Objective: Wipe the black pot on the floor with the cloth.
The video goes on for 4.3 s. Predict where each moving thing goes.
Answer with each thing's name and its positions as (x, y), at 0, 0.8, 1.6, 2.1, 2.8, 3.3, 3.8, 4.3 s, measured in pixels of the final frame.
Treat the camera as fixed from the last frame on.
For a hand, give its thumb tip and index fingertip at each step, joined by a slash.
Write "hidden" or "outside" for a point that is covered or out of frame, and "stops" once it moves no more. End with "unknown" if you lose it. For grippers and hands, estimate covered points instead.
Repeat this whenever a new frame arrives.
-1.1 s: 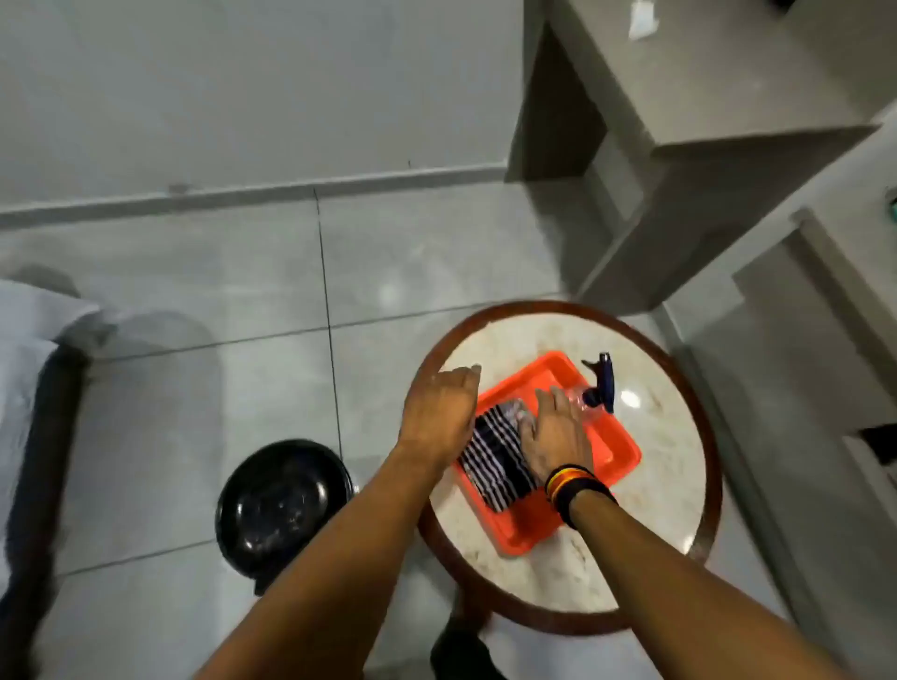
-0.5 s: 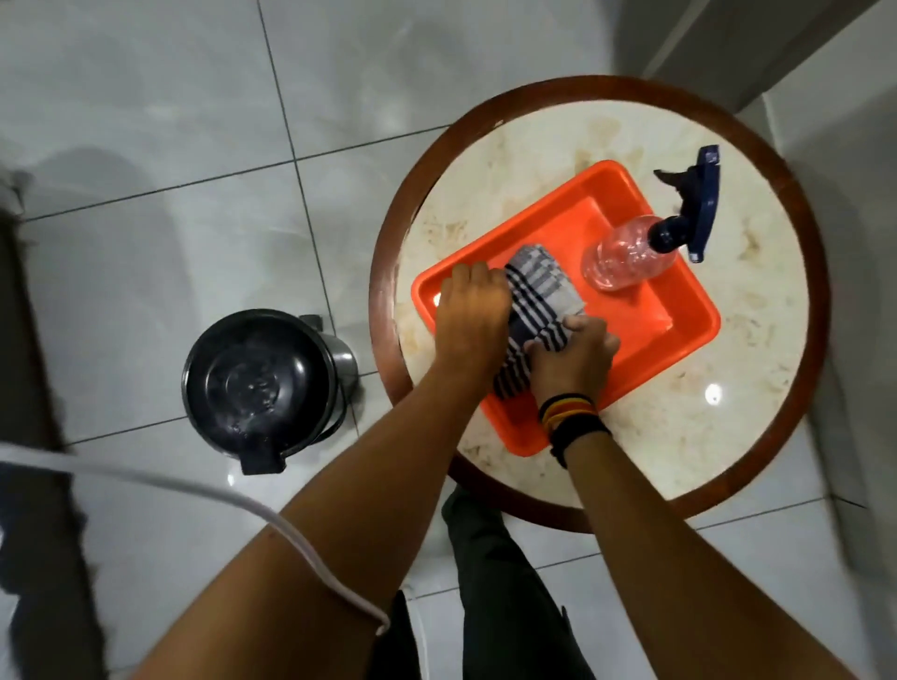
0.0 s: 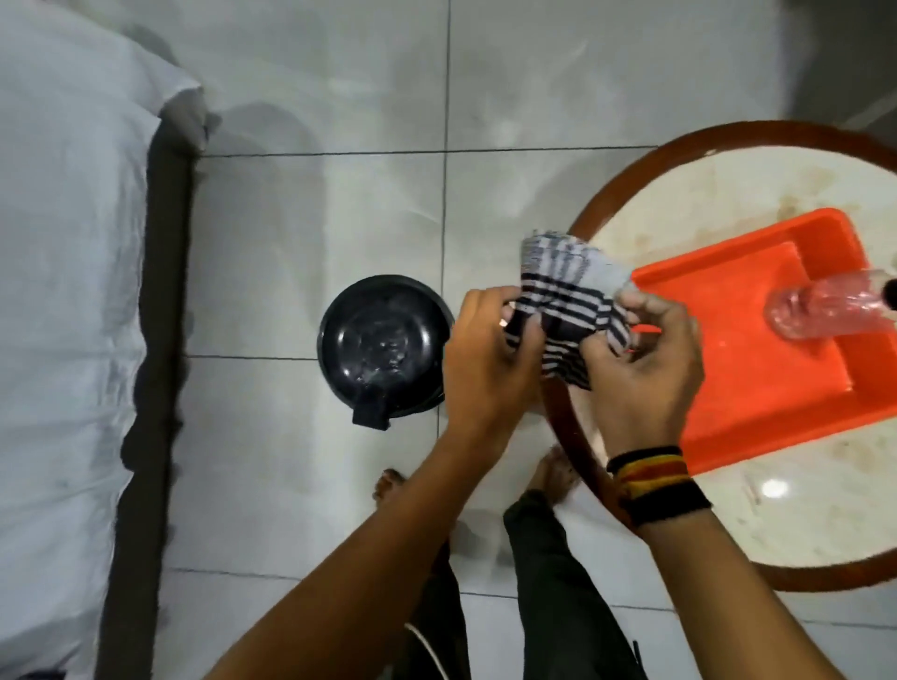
black and white striped cloth: (568, 306) (386, 352) (410, 346) (349, 338) (382, 337) (369, 349) (348, 340) (355, 342)
black lidded pot: (387, 348) (381, 342) (380, 340) (385, 341) (385, 340) (383, 335) (393, 326) (394, 326)
left hand: (530, 314)/(519, 295) (406, 408)/(328, 369) (405, 408)/(327, 367) (409, 409)/(330, 371) (408, 412)/(329, 369) (407, 408)/(328, 393) (395, 401)/(346, 383) (398, 401)/(336, 377)
right hand: (601, 344)/(624, 300) (363, 358)/(370, 318) (403, 361)/(397, 326) (327, 364)/(315, 350) (363, 345)/(359, 311) (349, 370)/(343, 335) (337, 377)/(320, 350) (349, 377)/(330, 353)

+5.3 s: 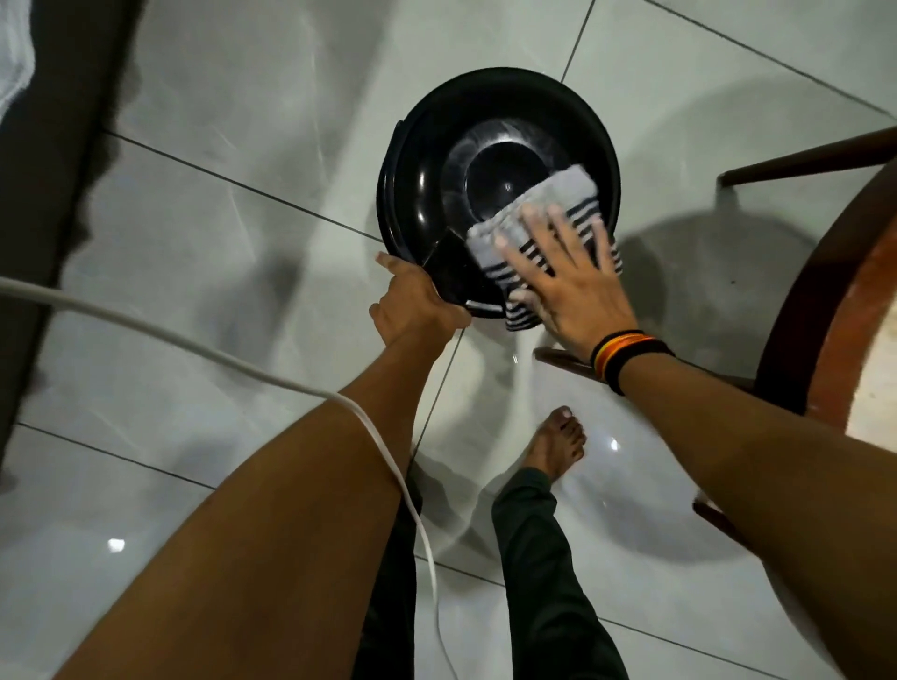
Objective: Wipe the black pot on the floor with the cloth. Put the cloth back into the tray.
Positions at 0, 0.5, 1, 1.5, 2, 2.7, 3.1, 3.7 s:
black and white striped cloth: (544, 245) (526, 201) (539, 231) (530, 227) (548, 227) (512, 253) (718, 280) outside
black lidded pot: (498, 192) (459, 237) (459, 236) (460, 232) (461, 231) (456, 238) stops
left hand: (466, 312)/(378, 253) (495, 358)/(383, 297) (430, 349)/(448, 173) (432, 343)/(446, 168) (433, 339)/(447, 162) (490, 241)/(468, 234) (669, 232)/(645, 205) outside
right hand: (521, 283)/(507, 232) (503, 220)/(491, 163) (511, 241)/(539, 190) (493, 224)/(506, 172) (524, 220)/(547, 178) (533, 255)/(564, 250) (751, 283)/(772, 265) outside

